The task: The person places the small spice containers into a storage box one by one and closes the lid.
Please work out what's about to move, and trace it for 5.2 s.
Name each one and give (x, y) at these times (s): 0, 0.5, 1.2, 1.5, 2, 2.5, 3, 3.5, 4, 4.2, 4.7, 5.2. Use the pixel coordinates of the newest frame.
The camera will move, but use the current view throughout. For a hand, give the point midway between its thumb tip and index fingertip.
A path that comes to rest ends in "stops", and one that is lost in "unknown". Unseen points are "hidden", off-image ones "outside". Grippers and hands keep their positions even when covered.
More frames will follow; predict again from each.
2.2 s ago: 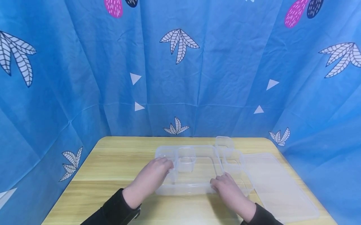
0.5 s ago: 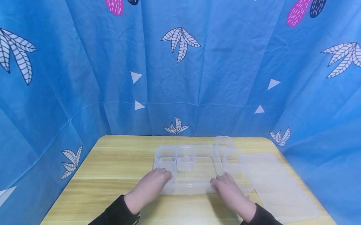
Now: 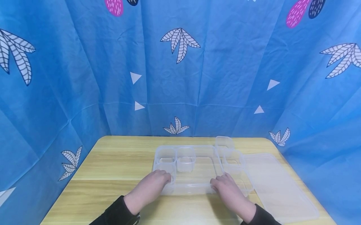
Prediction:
left hand: (164, 184) (163, 185) (163, 179) (159, 171) (152, 162) stops
right hand: (209, 190) (208, 189) (208, 190) (208, 190) (208, 190) (208, 190) (210, 191) (209, 189) (211, 184) (215, 182) (227, 184) (230, 191)

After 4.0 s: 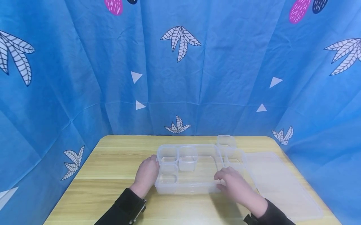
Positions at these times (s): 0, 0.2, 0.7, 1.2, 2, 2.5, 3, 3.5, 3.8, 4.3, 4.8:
small clear spice container: (243, 182) (243, 182) (243, 182) (237, 183) (239, 185) (242, 188) (246, 179) (241, 164) (233, 158) (218, 151) (210, 153)
right hand: (213, 184) (217, 181) (229, 183) (232, 191) (239, 191) (241, 192) (243, 183) (238, 167) (230, 159) (214, 154) (206, 158)

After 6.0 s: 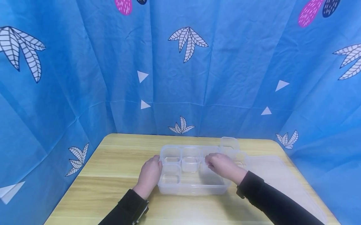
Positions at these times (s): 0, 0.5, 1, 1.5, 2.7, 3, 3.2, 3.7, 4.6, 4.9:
right hand: (206, 165) (206, 169) (205, 168) (206, 165) (205, 164) (205, 165) (204, 165) (212, 159) (231, 161) (233, 166)

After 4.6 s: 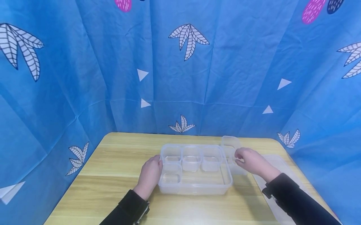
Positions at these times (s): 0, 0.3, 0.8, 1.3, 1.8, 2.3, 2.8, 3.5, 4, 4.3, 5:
small clear spice container: (239, 163) (239, 163) (240, 163) (241, 164) (242, 165) (243, 163) (239, 157) (225, 159) (210, 162) (202, 165) (194, 170)
right hand: (232, 161) (234, 165) (235, 169) (236, 169) (237, 168) (240, 163) (234, 159) (219, 163) (206, 168) (200, 172) (194, 176)

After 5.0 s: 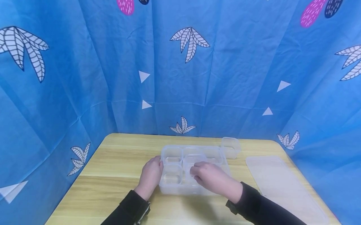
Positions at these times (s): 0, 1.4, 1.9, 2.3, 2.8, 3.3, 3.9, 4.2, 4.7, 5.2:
small clear spice container: (195, 169) (193, 174) (193, 175) stops
right hand: (194, 177) (191, 181) (190, 183) (188, 184) (186, 184) (186, 185) (185, 184) (185, 184) (186, 181) (191, 176)

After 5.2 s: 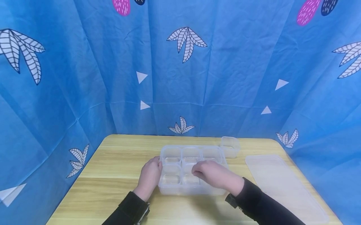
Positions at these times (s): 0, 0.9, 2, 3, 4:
right hand: (190, 176) (212, 159) (225, 148) (223, 149) (224, 150)

